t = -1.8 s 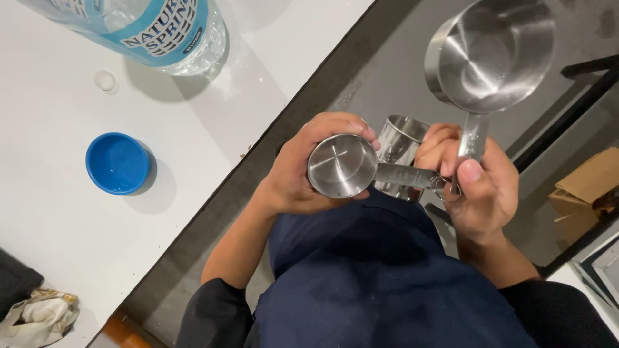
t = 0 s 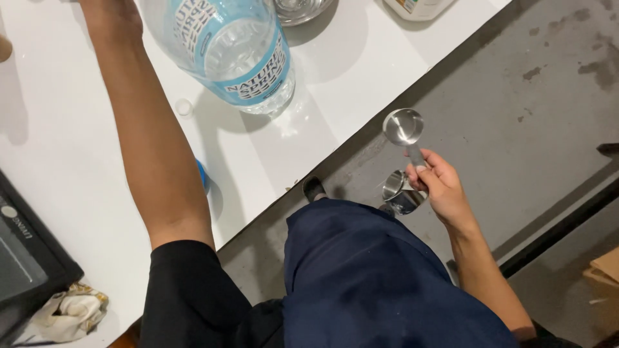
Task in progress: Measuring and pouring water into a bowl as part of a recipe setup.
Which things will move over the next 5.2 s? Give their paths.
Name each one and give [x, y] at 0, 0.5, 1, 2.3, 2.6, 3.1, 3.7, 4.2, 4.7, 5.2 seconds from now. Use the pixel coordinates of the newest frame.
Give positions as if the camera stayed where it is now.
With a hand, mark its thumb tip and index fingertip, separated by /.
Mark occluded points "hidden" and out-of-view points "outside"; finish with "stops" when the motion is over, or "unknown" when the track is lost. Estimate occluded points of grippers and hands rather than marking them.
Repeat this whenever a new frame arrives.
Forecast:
steel measuring cup set: [406, 164] [393, 175] [402, 178] [432, 208] [434, 213] [434, 217] [429, 214] [424, 211] [419, 211] [417, 210]
large clear water jug with blue label: hidden hidden [267, 69] [351, 129] [355, 134] [359, 130] [356, 125] [351, 121] [344, 122] [340, 121]
right hand: [419, 167]/[407, 156] [403, 171]/[392, 163] [412, 184]/[398, 174] [445, 217]/[432, 201] [444, 223]/[431, 222] [444, 226]/[432, 214] [441, 220]/[429, 212] [435, 217]/[424, 210] [431, 217]/[421, 210] [427, 217]/[416, 213]

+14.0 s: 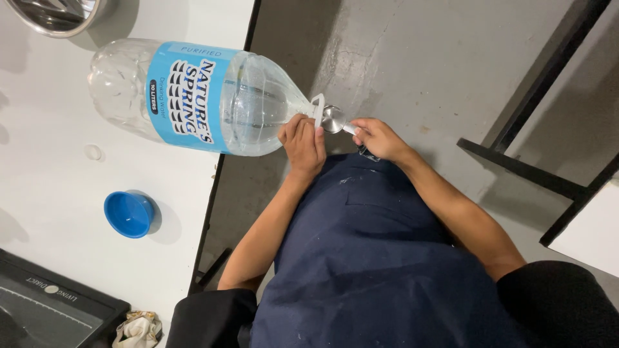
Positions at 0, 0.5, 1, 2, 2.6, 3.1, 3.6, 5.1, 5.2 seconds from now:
steel measuring cup set: [345, 129] [346, 130] [344, 132] [306, 134] [303, 131] [306, 130] [306, 130] [314, 128] [315, 127]
large clear water jug with blue label: [198, 97] [196, 96] [183, 98] hidden [84, 104] stops
blue plastic bowl: [129, 215] [129, 215] [129, 215] [129, 215] [129, 215] [135, 215] [136, 209] [294, 123] [298, 124]
left hand: [321, 128]/[318, 124] [318, 129]/[317, 127] [285, 139]/[290, 141] unknown
right hand: [356, 131]/[347, 130] [355, 132]/[346, 131] [356, 135]/[348, 136] [315, 131]/[307, 131] [310, 129]/[304, 127] [313, 127]/[305, 124] [313, 126]/[306, 125] [326, 134]/[320, 126] [329, 134]/[322, 124]

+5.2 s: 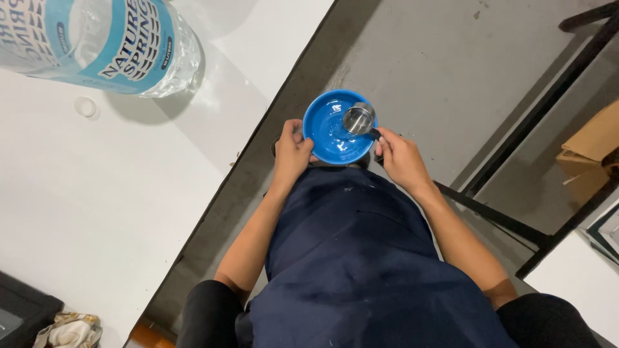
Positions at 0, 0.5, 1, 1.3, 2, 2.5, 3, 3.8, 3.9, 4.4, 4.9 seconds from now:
steel measuring cup set: [368, 130] [380, 131] [370, 139] [356, 146] [331, 135] [380, 68] outside outside outside outside outside
blue plastic bowl: [339, 127] [345, 131] [346, 133] [339, 133] [305, 126] [317, 79] outside outside outside outside outside
left hand: [309, 138]/[304, 123] [315, 139]/[312, 125] [313, 142]/[310, 126] [306, 143]/[303, 128] [271, 134]/[267, 119] [276, 85]/[276, 68] outside outside outside outside outside
right hand: [382, 140]/[374, 129] [391, 142]/[381, 129] [387, 147]/[378, 138] [373, 149]/[367, 143] [350, 140]/[338, 134] [391, 80]/[389, 68] outside outside outside outside outside

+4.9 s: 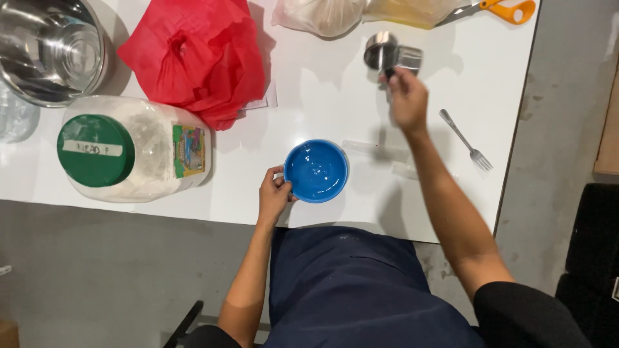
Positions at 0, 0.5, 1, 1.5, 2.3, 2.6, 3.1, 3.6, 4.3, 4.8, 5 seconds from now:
steel measuring cup set: [392, 58] [377, 83] [380, 94] [380, 94] [380, 94] [380, 94] [380, 94] [380, 94] hidden hidden hidden
blue plastic bowl: [315, 171] [308, 172] [318, 186] [385, 240] outside outside outside outside outside outside outside
left hand: [289, 183]/[286, 168] [282, 182]/[280, 168] [286, 190]/[288, 173] [344, 232]/[355, 213] outside outside outside outside outside outside outside
right hand: [394, 78]/[390, 70] [374, 107]/[373, 102] [347, 190]/[348, 175] [417, 255]/[421, 234] outside outside outside outside outside outside outside

